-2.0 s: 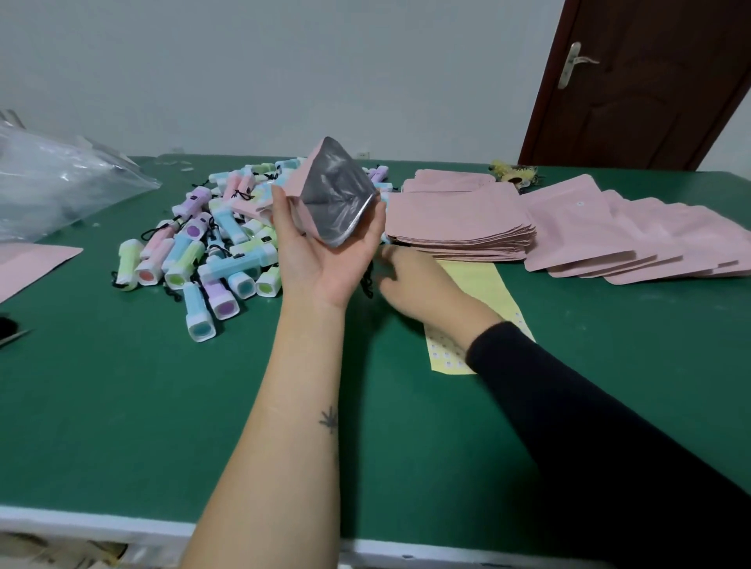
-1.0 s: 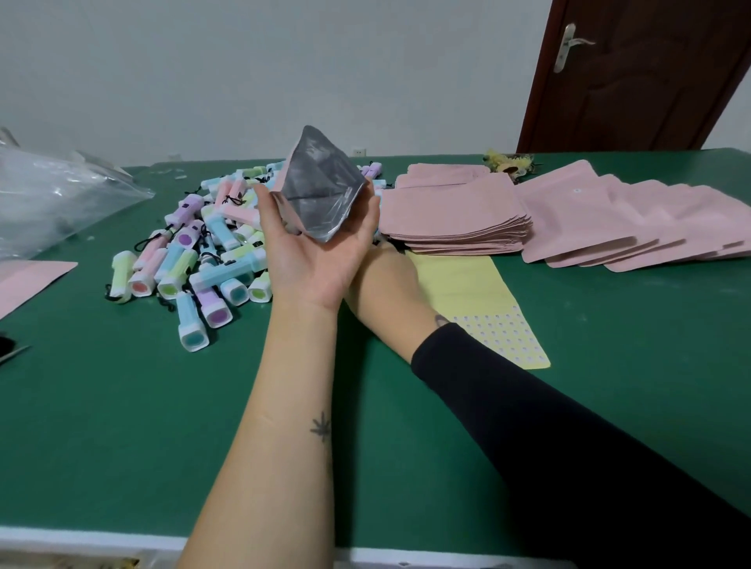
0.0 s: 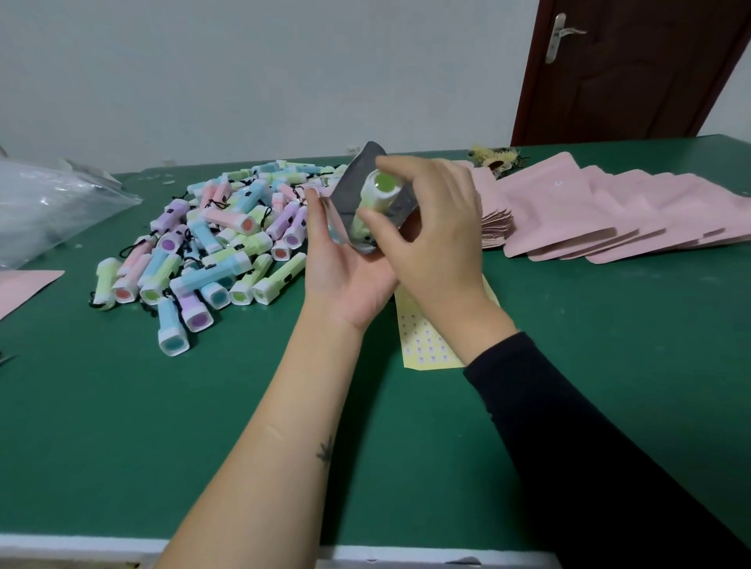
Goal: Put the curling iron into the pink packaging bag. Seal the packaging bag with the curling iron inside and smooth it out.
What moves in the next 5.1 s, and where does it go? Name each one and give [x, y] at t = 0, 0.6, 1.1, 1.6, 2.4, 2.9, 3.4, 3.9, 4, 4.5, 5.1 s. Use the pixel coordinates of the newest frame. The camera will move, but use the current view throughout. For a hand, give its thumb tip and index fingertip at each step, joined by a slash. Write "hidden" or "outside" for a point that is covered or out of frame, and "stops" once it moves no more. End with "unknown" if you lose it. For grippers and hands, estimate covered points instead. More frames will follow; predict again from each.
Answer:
pink zip pouch: [358, 194] [364, 197] [389, 185] [422, 174] [395, 239] [391, 211] [391, 236] [393, 252] [391, 251] [395, 258] [401, 265]
left hand: [326, 178]/[412, 185] [330, 184]/[396, 183] [328, 163]/[430, 174] [372, 184]/[355, 193] [380, 230]/[376, 232] [383, 245]/[379, 235] [380, 240]/[375, 237] [388, 230]/[381, 234] [387, 227]/[381, 231] [386, 234]/[379, 233] [394, 245]/[388, 239]
right hand: [366, 206]/[382, 167] [366, 218]/[361, 216] [440, 220]/[424, 212] [466, 194]/[456, 214] [410, 215]/[411, 231] [408, 227]/[412, 225] [405, 241]/[407, 239] [392, 235]/[397, 236] [390, 238]/[393, 237] [391, 232]/[397, 250] [385, 240]/[419, 242]

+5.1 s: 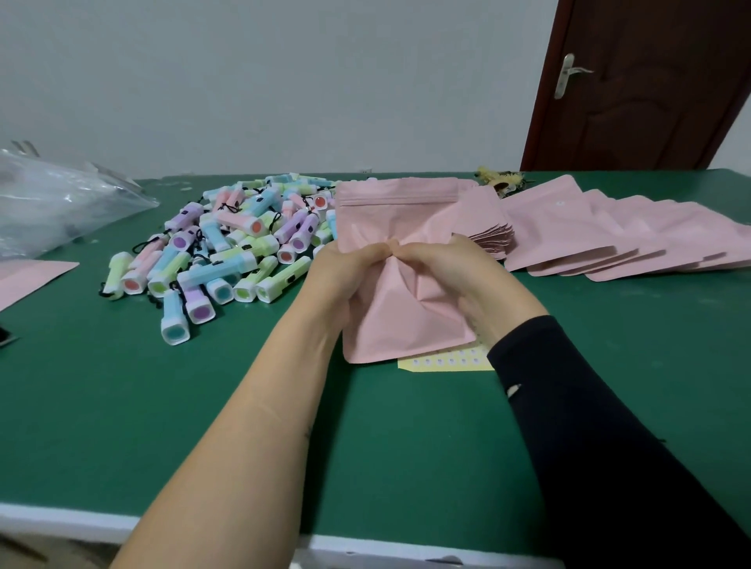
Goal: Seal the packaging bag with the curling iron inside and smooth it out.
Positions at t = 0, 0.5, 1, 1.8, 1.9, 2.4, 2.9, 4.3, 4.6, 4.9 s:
pink zip pouch: [401, 270] [400, 283] [421, 296] [420, 303] [420, 304] [418, 306] [412, 316] [423, 308] [417, 300] [418, 297]
left hand: [396, 249]/[390, 245] [360, 226]/[358, 222] [368, 246]/[358, 253] [389, 239]/[381, 247] [386, 242]/[376, 252] [387, 235]/[381, 242] [388, 219]/[389, 231] [373, 236]/[353, 255] [352, 224]/[347, 250] [357, 214]/[362, 235]
right hand: [387, 243]/[421, 250] [390, 260]/[407, 259] [410, 273]/[421, 278] [408, 285]/[417, 286] [407, 287]/[413, 289] [401, 289]/[411, 285] [391, 295]/[397, 288] [456, 221]/[447, 222] [460, 229]/[448, 238] [457, 211]/[476, 232]

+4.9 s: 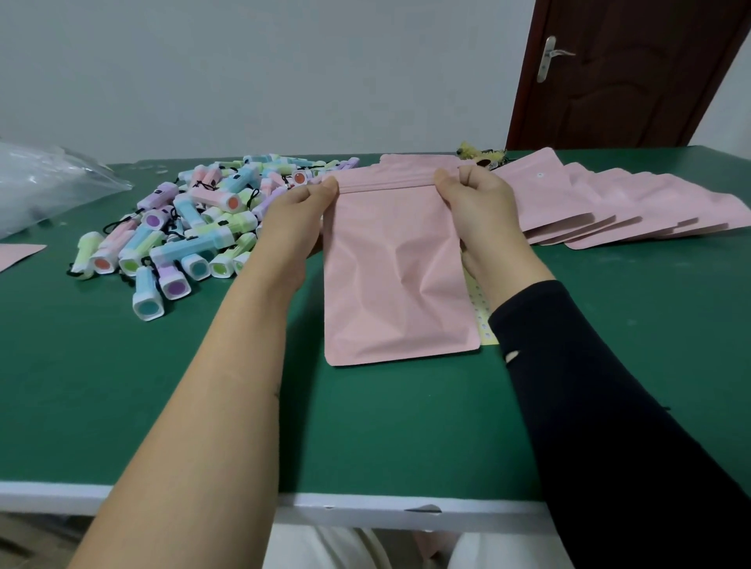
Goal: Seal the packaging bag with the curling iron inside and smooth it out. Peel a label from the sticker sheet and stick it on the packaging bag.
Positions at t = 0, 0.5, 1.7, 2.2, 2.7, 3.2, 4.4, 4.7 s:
pink zip pouch: [397, 263] [406, 239] [360, 184] [372, 196] [335, 245] [322, 246] stops
left hand: [334, 181]/[339, 202] [397, 214]/[394, 215] [361, 211]/[362, 200] [361, 220]/[358, 211] [310, 225]/[291, 200] [462, 289]/[451, 263] [450, 277]/[442, 278] [450, 276]/[442, 275]
right hand: [435, 176]/[453, 195] [474, 170]/[459, 176] [391, 230]/[397, 222] [402, 216]/[398, 221] [465, 237]/[447, 233] [485, 242]/[462, 244] [461, 285]/[468, 271] [461, 281]/[470, 272]

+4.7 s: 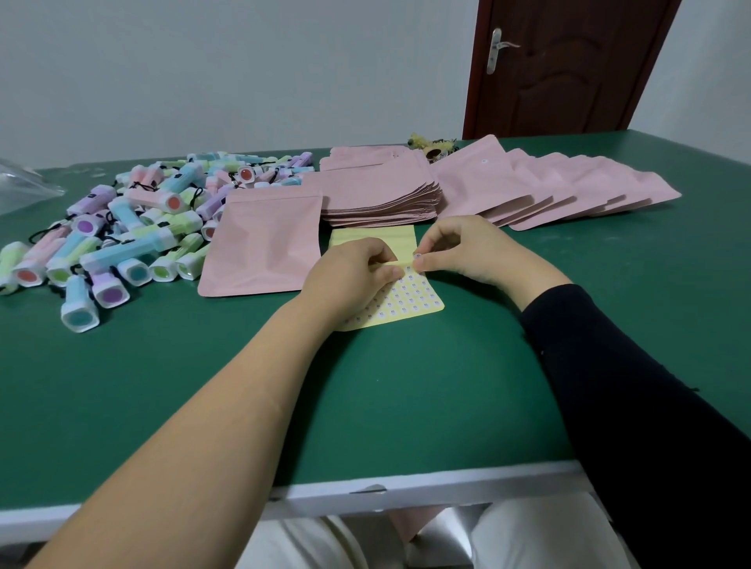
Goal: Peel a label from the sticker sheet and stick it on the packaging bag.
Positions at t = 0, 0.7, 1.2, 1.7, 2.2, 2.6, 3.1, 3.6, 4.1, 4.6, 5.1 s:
pink zip pouch: [264, 241] [272, 241] [304, 134] [308, 182] [304, 228] [311, 231] [313, 231] [313, 231] [321, 229] [337, 250] [339, 234]
small round sticker label: [417, 255] [378, 190] [344, 133] [356, 136] [339, 194] [345, 196] [343, 196] [342, 194] [346, 187] [353, 208] [360, 197]
left hand: [399, 263]/[393, 264] [232, 254]/[224, 222] [287, 162]/[275, 131] [295, 181]/[319, 171] [275, 192]/[296, 186] [281, 191]/[301, 186] [285, 183]/[309, 183] [286, 180]/[312, 184] [285, 181]/[316, 184] [315, 212]/[323, 201] [332, 211]/[331, 208]
right hand: [409, 267]/[418, 258] [305, 231]/[304, 235] [338, 145]/[339, 139] [354, 139]/[354, 141] [339, 199]/[338, 208] [351, 194]/[345, 200] [349, 194]/[346, 199] [348, 189]/[347, 195] [345, 186]/[346, 193] [355, 199]/[352, 189] [347, 210]/[356, 192]

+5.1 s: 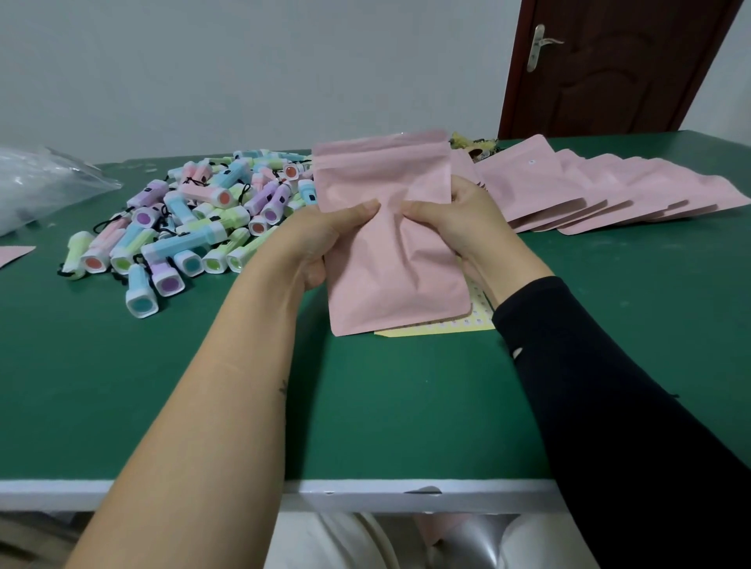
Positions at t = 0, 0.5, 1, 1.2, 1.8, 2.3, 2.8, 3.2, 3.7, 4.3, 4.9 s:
pink zip pouch: [391, 232] [400, 216] [364, 185] [354, 185] [355, 200] [379, 222] [379, 211] [445, 171] [567, 103] [523, 160] [526, 180]
small round sticker label: [411, 197] [419, 186] [368, 143] [347, 144] [341, 159] [348, 190] [353, 182] [457, 134] [588, 74] [552, 121] [524, 156]
left hand: [382, 210]/[379, 206] [388, 214]/[386, 211] [352, 194]/[354, 191] [345, 197]/[352, 195] [281, 198]/[280, 195] [301, 179]/[296, 211] [303, 171]/[306, 204] [324, 183]/[312, 185] [448, 264]/[440, 248] stops
right hand: [398, 209]/[407, 191] [408, 202]/[414, 193] [398, 209]/[405, 208] [387, 204]/[388, 203] [390, 215]/[389, 215] [418, 220]/[414, 221] [433, 214]/[426, 212] [509, 176]/[503, 179] [539, 149]/[541, 149] [529, 181]/[531, 160] [532, 202]/[541, 196]

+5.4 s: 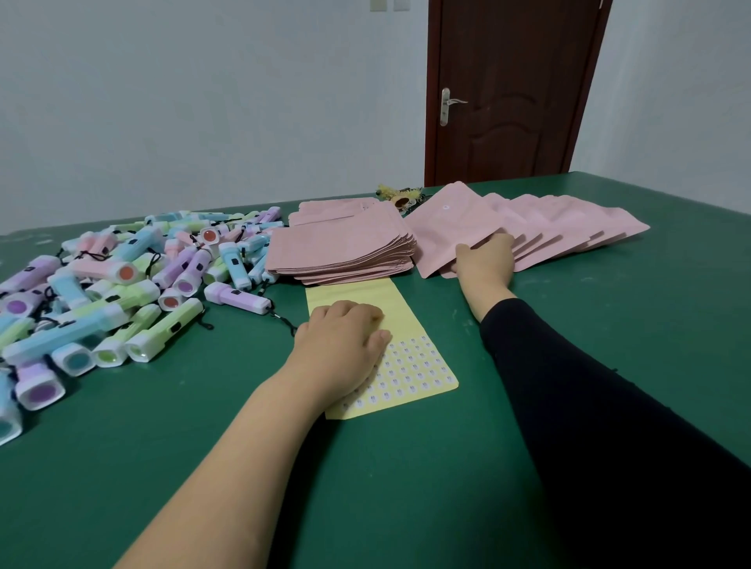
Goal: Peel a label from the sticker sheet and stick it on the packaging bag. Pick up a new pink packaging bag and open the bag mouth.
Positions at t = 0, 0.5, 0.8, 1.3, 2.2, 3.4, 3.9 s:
pink zip pouch: [338, 241] [338, 241] [338, 241] [338, 241] [329, 233] [276, 219] [297, 228]
left hand: [384, 323]/[379, 306] [388, 323]/[382, 303] [387, 324]/[383, 304] [389, 323]/[385, 302] [385, 328]/[379, 309] [300, 251]/[292, 238] [314, 262]/[309, 245]
right hand: [466, 250]/[485, 238] [467, 226]/[485, 179] [441, 234]/[447, 223] [435, 240]/[442, 224] [365, 257]/[353, 263] [319, 246]/[305, 238] [327, 267]/[295, 238]

